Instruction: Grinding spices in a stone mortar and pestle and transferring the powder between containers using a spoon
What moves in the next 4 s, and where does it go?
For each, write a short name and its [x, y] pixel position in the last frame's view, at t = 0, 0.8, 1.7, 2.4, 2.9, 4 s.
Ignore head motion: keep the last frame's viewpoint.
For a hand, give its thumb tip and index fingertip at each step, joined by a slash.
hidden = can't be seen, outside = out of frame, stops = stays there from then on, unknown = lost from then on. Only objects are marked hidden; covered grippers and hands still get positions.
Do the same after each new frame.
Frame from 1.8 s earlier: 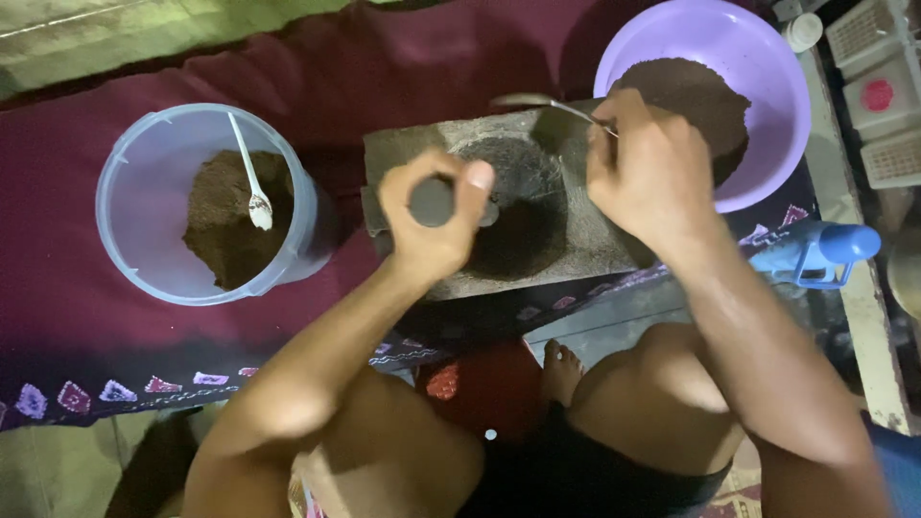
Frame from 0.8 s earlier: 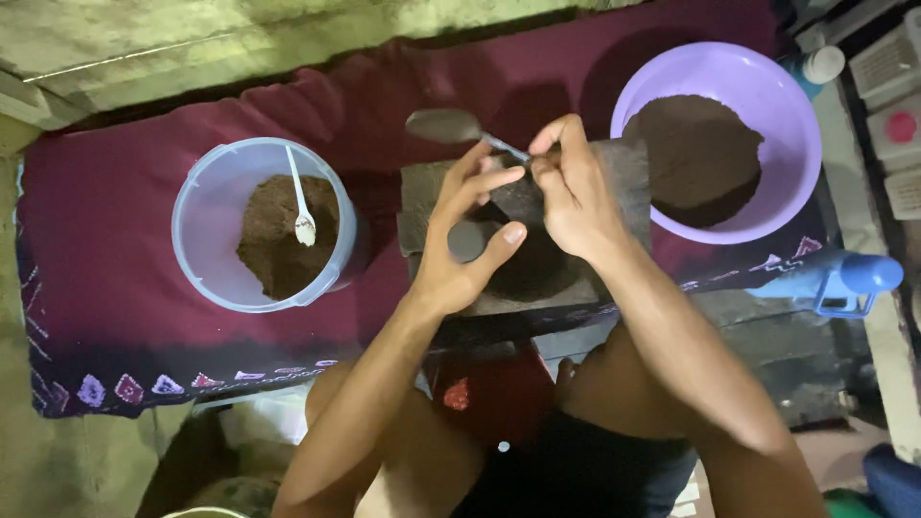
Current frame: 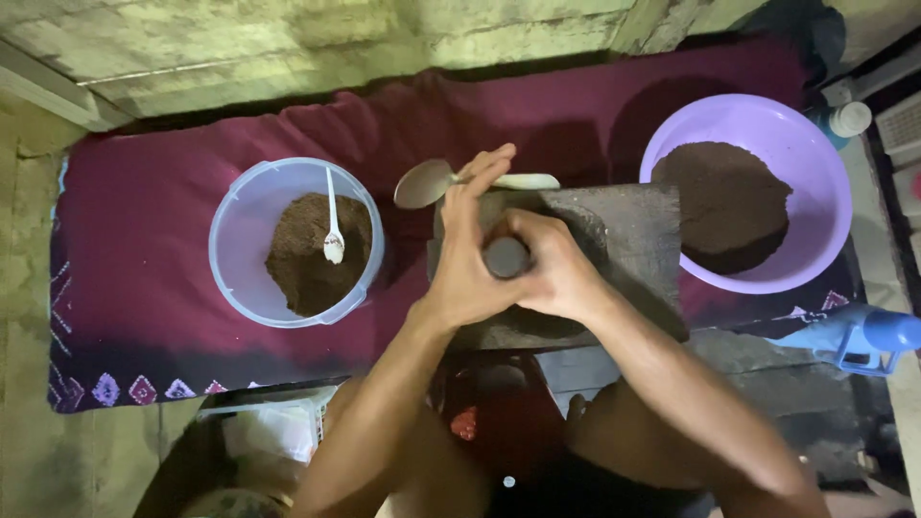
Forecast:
dark gray cylindrical pestle: [508, 255] [628, 258] [623, 266] [620, 243] [609, 263] [576, 266]
metal spoon: [472, 180] [470, 153] [479, 172] stops
left hand: [560, 285]/[509, 159] [459, 172]/[482, 169] [470, 211]/[486, 188] [475, 212]/[485, 194] [498, 211]/[488, 194] [503, 222]/[486, 193]
right hand: [483, 279]/[489, 246] [605, 211]/[619, 243] [637, 242]/[636, 256] [591, 204]/[598, 213] [621, 225]/[626, 248] [538, 232]/[552, 274]

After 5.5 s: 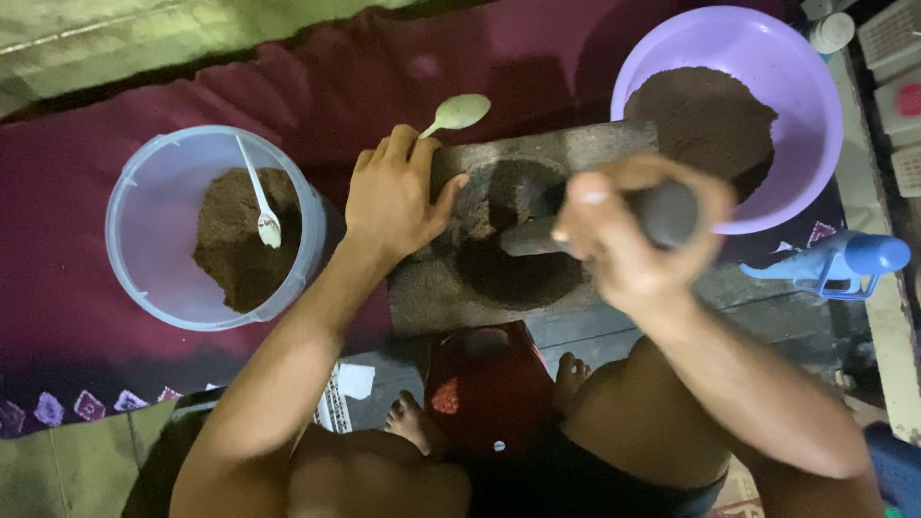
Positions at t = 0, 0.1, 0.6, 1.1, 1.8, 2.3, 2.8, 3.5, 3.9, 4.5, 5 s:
dark gray cylindrical pestle: [602, 226] [635, 236] [590, 238] [545, 241] [563, 249] [554, 242] [560, 222] [566, 233] [578, 234] [594, 234] [625, 231]
right hand: [582, 173]/[587, 208] [631, 186]/[643, 242] [576, 209]/[589, 211] [502, 208]/[520, 248] [531, 210]/[556, 224] [513, 206]/[533, 235] [523, 187]/[536, 225] [531, 197]/[546, 236] [545, 205]/[557, 244] [545, 187]/[563, 228] [662, 198]/[667, 213]

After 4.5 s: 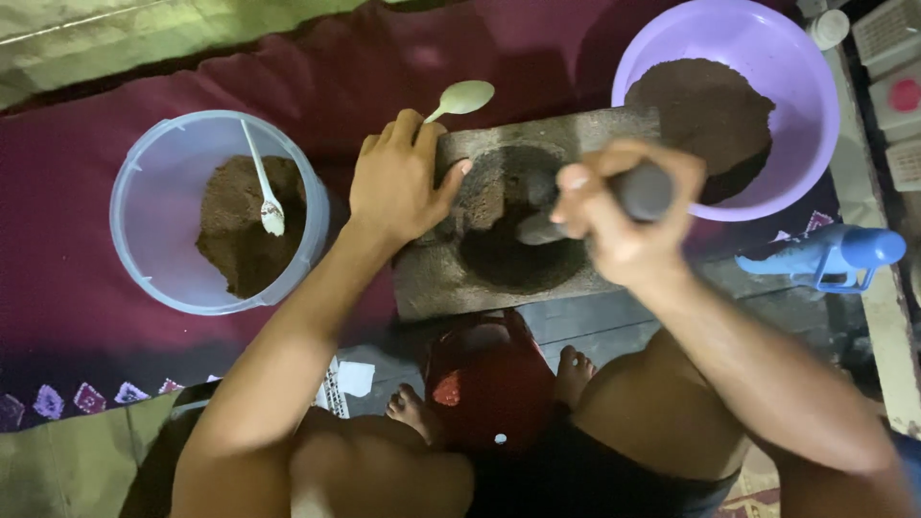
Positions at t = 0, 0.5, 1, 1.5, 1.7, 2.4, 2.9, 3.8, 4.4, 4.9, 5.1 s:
dark gray cylindrical pestle: [599, 207] [630, 199] [560, 217] [545, 210] [574, 211] [587, 203] [555, 205] [590, 180] [615, 180] [626, 191] [577, 184]
right hand: [550, 161]/[567, 202] [667, 165]/[671, 180] [521, 178]/[545, 223] [499, 186]/[507, 213] [541, 175]/[554, 203] [588, 176]/[596, 204] [522, 177]/[535, 209] [586, 151]/[596, 158] [631, 149]/[647, 170] [640, 151]/[642, 164] [552, 149]/[567, 173]

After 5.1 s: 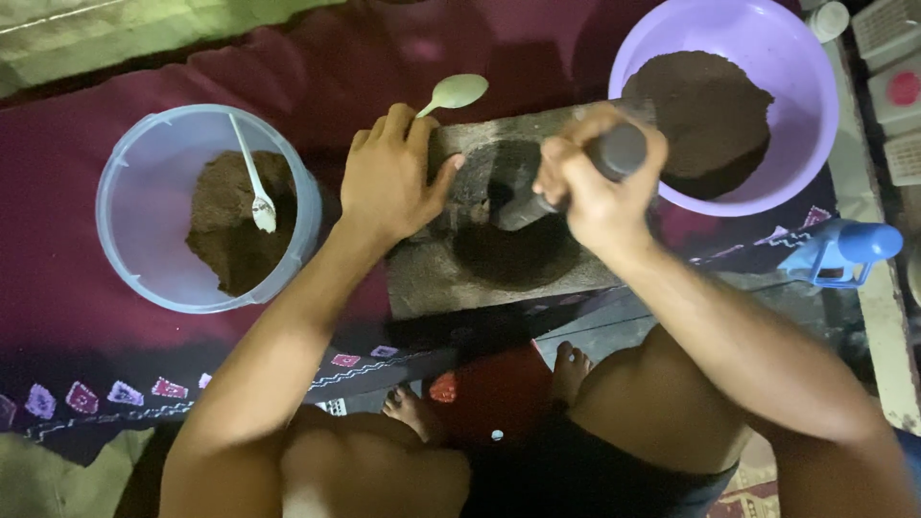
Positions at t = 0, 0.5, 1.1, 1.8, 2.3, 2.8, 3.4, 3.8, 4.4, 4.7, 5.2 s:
dark gray cylindrical pestle: [573, 180] [606, 188] [593, 208] [552, 220] [589, 221] [608, 211] [623, 189] [590, 172] [660, 158] [643, 170] [633, 193]
metal spoon: [423, 112] [422, 112] [424, 111] [424, 109] [425, 110] [425, 110] [425, 110] [418, 97] [430, 117] [460, 177] [463, 183]
left hand: [458, 163]/[434, 129] [453, 162]/[430, 128] [460, 157]/[429, 129] [459, 158]/[434, 126] [462, 159]/[433, 132] [457, 161]/[433, 126] [461, 157]/[432, 125] [427, 135]/[427, 111] [411, 174]/[441, 134] [440, 213]/[450, 194] [437, 217]/[452, 205]
right hand: [547, 144]/[562, 169] [619, 146]/[630, 177] [585, 188]/[583, 179] [506, 203]/[523, 224] [553, 199]/[568, 198] [591, 188]/[605, 208] [635, 154]/[635, 164] [592, 124]/[586, 134] [777, 84]/[775, 106] [754, 87]/[755, 100] [607, 125]/[631, 74]

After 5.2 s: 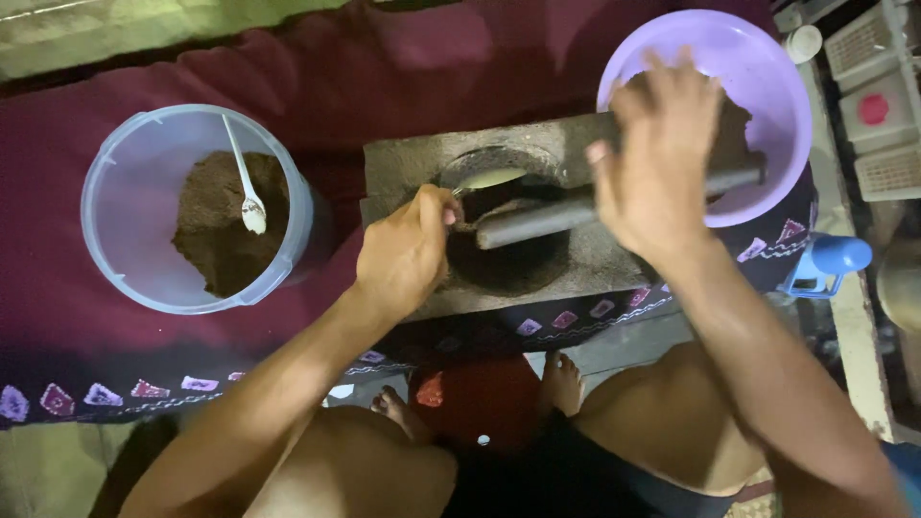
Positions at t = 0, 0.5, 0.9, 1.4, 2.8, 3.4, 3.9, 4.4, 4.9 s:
dark gray cylindrical pestle: [619, 204] [591, 206] [594, 213] [642, 187] [645, 191] stops
metal spoon: [455, 191] [454, 190] [448, 183] [441, 183] [436, 211] [439, 201] [441, 180] [447, 199] [444, 194]
left hand: [429, 224]/[444, 213] [419, 245]/[442, 209] [421, 242]/[437, 207] [422, 227]/[421, 176] [417, 239]/[455, 192] [413, 233]/[457, 187] [414, 225]/[455, 182] [435, 208]/[464, 190] [430, 212]/[464, 189]
right hand: [594, 138]/[618, 90] [535, 236]/[566, 170] [549, 245]/[573, 199] [602, 214]/[628, 166] [607, 217]/[617, 171] [604, 216]/[619, 175] [606, 218]/[616, 177] [606, 219]/[617, 184] [606, 220]/[618, 184]

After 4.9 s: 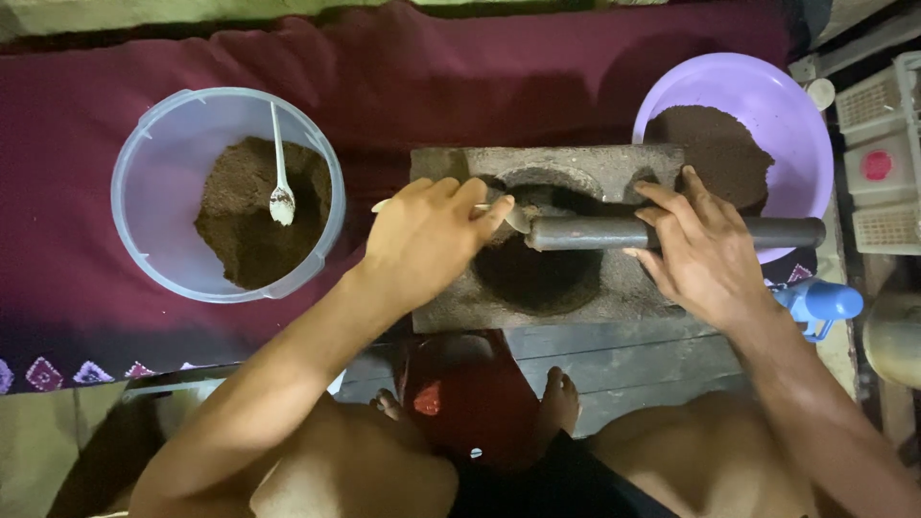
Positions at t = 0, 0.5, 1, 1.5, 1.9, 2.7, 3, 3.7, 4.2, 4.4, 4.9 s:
dark gray cylindrical pestle: [675, 233] [676, 233] [675, 233] [670, 231] [671, 235] [671, 245] [668, 255] [671, 260] [674, 255] [673, 250] [700, 259]
metal spoon: [482, 209] [479, 203] [483, 221] [466, 217] [467, 226] [454, 209] [469, 215] [463, 235] [462, 218] [475, 212] [558, 171]
left hand: [466, 224]/[503, 205] [454, 227]/[500, 205] [489, 238]/[519, 215] [446, 228]/[482, 204] [481, 229]/[461, 216] [446, 222]/[452, 176] [438, 243]/[472, 208] [447, 257]/[468, 219] [441, 250]/[462, 210] [435, 253]/[476, 202] [534, 213]/[546, 186]
right hand: [635, 250]/[651, 217] [632, 251]/[652, 219] [638, 252]/[645, 214] [632, 242]/[648, 213] [630, 245]/[646, 215] [629, 266]/[629, 223] [632, 269]/[635, 237] [631, 280]/[641, 248] [637, 271]/[639, 235] [639, 274]/[651, 223] [576, 262]/[553, 262]

